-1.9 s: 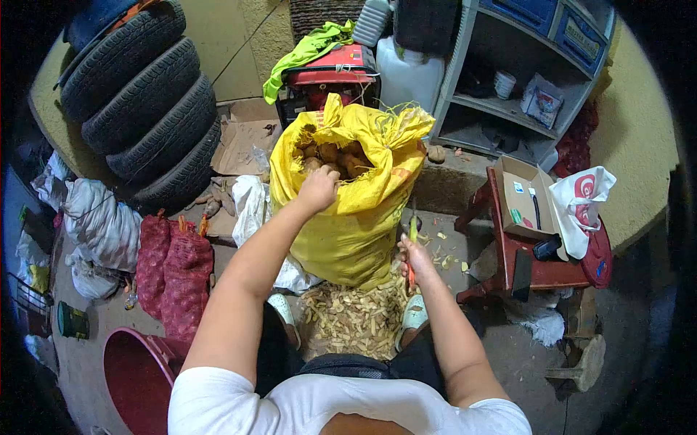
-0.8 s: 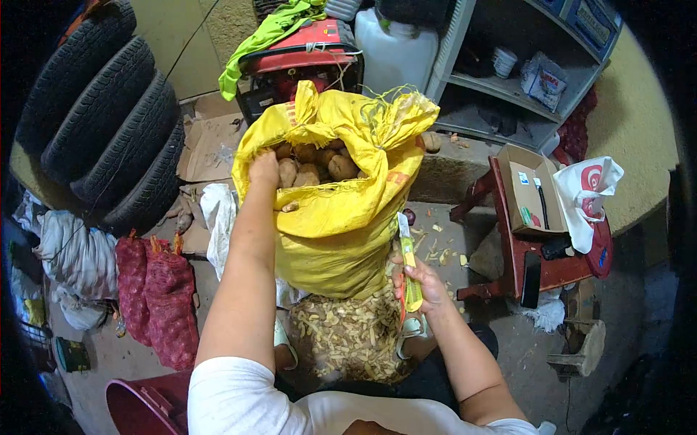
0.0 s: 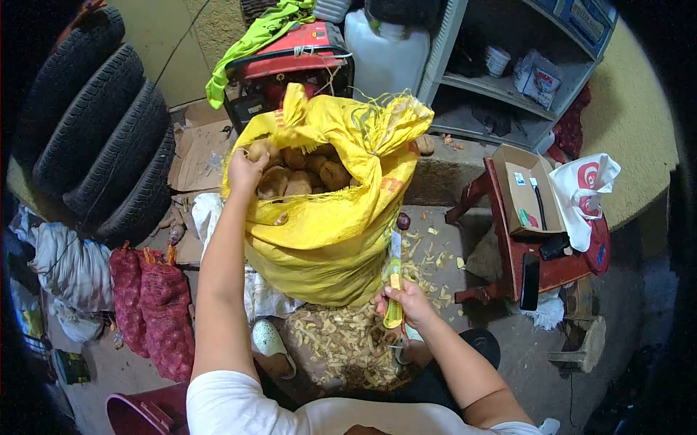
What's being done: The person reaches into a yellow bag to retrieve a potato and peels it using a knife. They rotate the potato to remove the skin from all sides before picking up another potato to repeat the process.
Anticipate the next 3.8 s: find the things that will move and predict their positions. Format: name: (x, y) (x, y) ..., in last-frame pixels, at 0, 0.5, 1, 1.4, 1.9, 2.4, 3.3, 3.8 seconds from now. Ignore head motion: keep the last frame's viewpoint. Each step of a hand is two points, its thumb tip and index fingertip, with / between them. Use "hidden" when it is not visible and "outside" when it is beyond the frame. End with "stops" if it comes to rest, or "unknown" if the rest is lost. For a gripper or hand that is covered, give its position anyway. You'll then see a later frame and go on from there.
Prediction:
potato: (258, 151) (290, 307) (301, 330) (316, 323) (346, 343) (342, 343) (340, 335) (348, 340)
yellow-green handled knife: (394, 281) (377, 281) (350, 337) (387, 297) (380, 292) (381, 284) (370, 279) (381, 284)
orange peeler: (402, 326) (395, 345) (388, 336) (382, 327) (355, 331) (351, 323) (359, 322) (357, 338)
left hand: (264, 154)/(250, 152) (265, 301)/(297, 293) (283, 319)/(302, 310) (307, 314)/(318, 307) (333, 328)/(347, 323) (343, 333)/(337, 316) (346, 331)/(334, 317) (335, 324)/(349, 324)
right hand: (384, 290)/(380, 290) (371, 298)/(372, 309) (341, 349)/(346, 335) (391, 281)/(370, 290) (383, 277)/(371, 285) (391, 266)/(368, 272) (357, 293)/(365, 288) (367, 299)/(379, 296)

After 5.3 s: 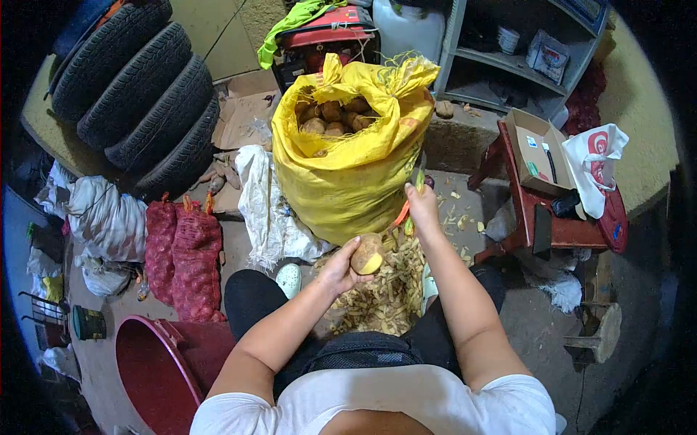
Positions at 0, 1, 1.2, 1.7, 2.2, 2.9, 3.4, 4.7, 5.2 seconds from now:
yellow-green handled knife: (418, 185) (420, 189) (413, 186) (398, 187) (401, 187) (412, 187) (419, 189) (391, 195) (394, 199)
orange peeler: (401, 215) (400, 217) (397, 218) (378, 239) (378, 238) (390, 226) (395, 224) (374, 252) (379, 249)
left hand: (356, 237)/(369, 240) (358, 241)/(370, 242) (349, 233)/(369, 237) (357, 237)/(373, 239) (357, 240)/(373, 245) (346, 234)/(368, 237) (358, 241)/(378, 246) (359, 242)/(380, 253) (357, 244)/(382, 252)
right hand: (408, 183)/(408, 187) (410, 192)/(416, 194) (403, 188)/(407, 189) (386, 198)/(397, 198) (391, 196)/(401, 198) (400, 191)/(408, 192) (408, 193)/(416, 197) (382, 208)/(396, 210) (387, 210)/(398, 213)

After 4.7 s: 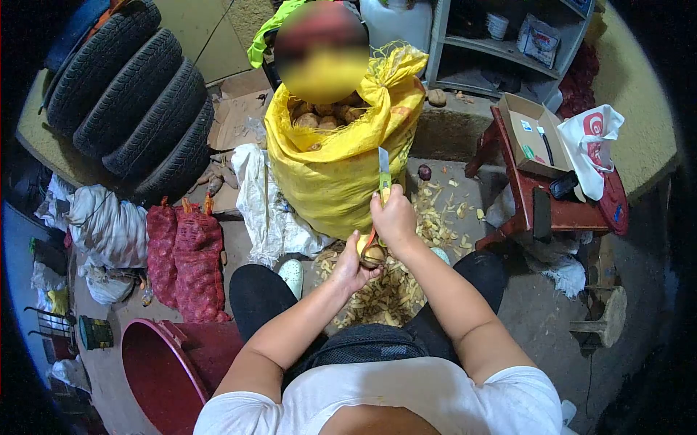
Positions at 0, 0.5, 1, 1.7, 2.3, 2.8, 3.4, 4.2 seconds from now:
potato: (369, 252) (370, 253) (371, 257) (371, 252) (377, 260) (379, 263) (370, 254) (366, 246)
yellow-green handled knife: (384, 183) (388, 186) (394, 187) (400, 178) (390, 181) (403, 183) (432, 169) (384, 181)
orange peeler: (370, 240) (376, 237) (380, 229) (382, 226) (378, 237) (387, 225) (405, 208) (366, 239)
right hand: (376, 196)/(391, 197) (381, 197)/(393, 201) (386, 194)/(397, 196) (390, 184)/(402, 185) (383, 193)/(397, 195) (397, 190)/(407, 193) (419, 175)/(429, 181) (374, 192)/(389, 194)

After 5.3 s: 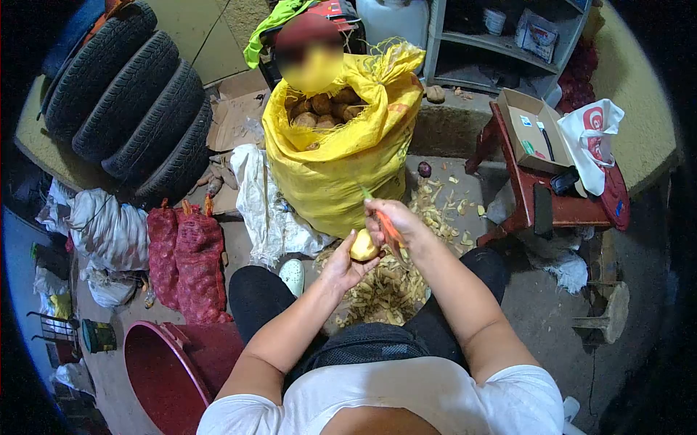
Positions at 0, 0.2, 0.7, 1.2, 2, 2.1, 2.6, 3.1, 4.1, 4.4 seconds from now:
potato: (363, 245) (365, 251) (364, 246) (366, 254) (372, 257) (373, 260) (373, 255) (377, 267) (369, 251) (372, 254)
yellow-green handled knife: (368, 198) (409, 175) (385, 178) (406, 170) (394, 184) (397, 184) (391, 187) (399, 187) (410, 178) (397, 177)
orange peeler: (388, 228) (393, 209) (368, 233) (385, 217) (381, 231) (384, 227) (383, 236) (390, 229) (399, 214) (382, 232)
left hand: (352, 229)/(369, 233) (350, 229)/(370, 233) (351, 229)/(365, 233) (357, 239)/(369, 242) (364, 238)/(376, 242) (366, 240)/(378, 243) (385, 276)/(384, 246) (379, 295)/(390, 257) (380, 270)/(370, 232) (382, 273)/(365, 228)
right hand: (367, 204)/(368, 216) (397, 176)/(397, 181) (376, 188)/(389, 189) (396, 174)/(408, 179) (388, 191)/(399, 193) (390, 191)/(400, 193) (387, 198)/(399, 199) (392, 193)/(401, 195) (400, 181)/(404, 186) (389, 186)/(399, 190)

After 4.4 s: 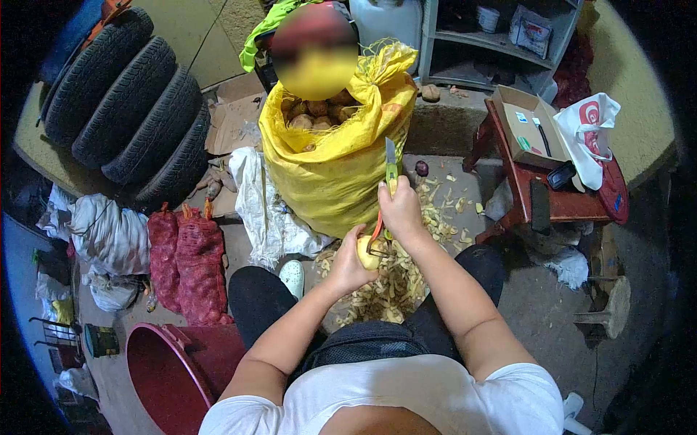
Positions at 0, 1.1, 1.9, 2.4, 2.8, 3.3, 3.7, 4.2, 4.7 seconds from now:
yellow-green handled knife: (391, 176) (380, 181) (393, 180) (386, 184) (398, 178) (419, 167) (379, 202) (381, 184) (387, 184)
orange peeler: (377, 231) (366, 235) (379, 223) (376, 235) (385, 225) (401, 208) (394, 220) (375, 239) (380, 235)
left hand: (378, 271)/(361, 227) (350, 234)/(368, 237) (362, 236)/(379, 237) (384, 271)/(377, 238) (384, 282)/(380, 236) (383, 281)/(384, 247) (368, 259)/(373, 234) (386, 272)/(378, 243) (385, 279)/(377, 240)
right hand: (383, 185)/(393, 188) (371, 191)/(384, 193) (387, 186)/(397, 192) (379, 194)/(391, 198) (393, 186)/(403, 189) (412, 174)/(421, 180) (374, 201)/(373, 213) (375, 196)/(388, 199) (382, 193)/(394, 196)

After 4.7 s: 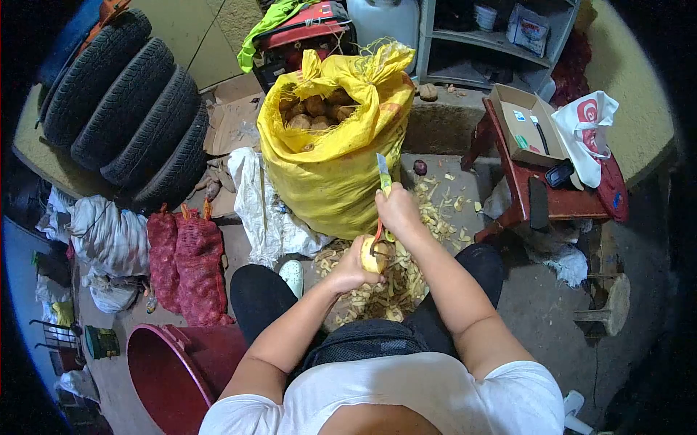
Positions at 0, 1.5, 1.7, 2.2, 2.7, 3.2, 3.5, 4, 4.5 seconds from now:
potato: (374, 256) (358, 245) (357, 246) (366, 249) (367, 251) (370, 256) (368, 261) (367, 254) (378, 270)
yellow-green handled knife: (384, 183) (398, 177) (390, 178) (385, 181) (379, 188) (390, 183) (417, 167) (393, 170) (404, 166)
orange peeler: (378, 234) (382, 221) (375, 226) (371, 232) (371, 242) (378, 232) (396, 208) (384, 222) (391, 218)
left hand: (384, 278)/(376, 239) (345, 232)/(366, 231) (345, 231)/(364, 231) (353, 234)/(368, 234) (379, 273)/(371, 240) (380, 278)/(373, 242) (375, 287)/(375, 243) (378, 274)/(373, 241) (382, 294)/(384, 256)
right hand: (380, 192)/(392, 195) (388, 182)/(393, 190) (383, 184)/(391, 189) (377, 190)/(390, 194) (374, 198)/(387, 202) (385, 191)/(396, 196) (408, 173)/(418, 179) (386, 177)/(394, 181) (398, 174)/(409, 179)

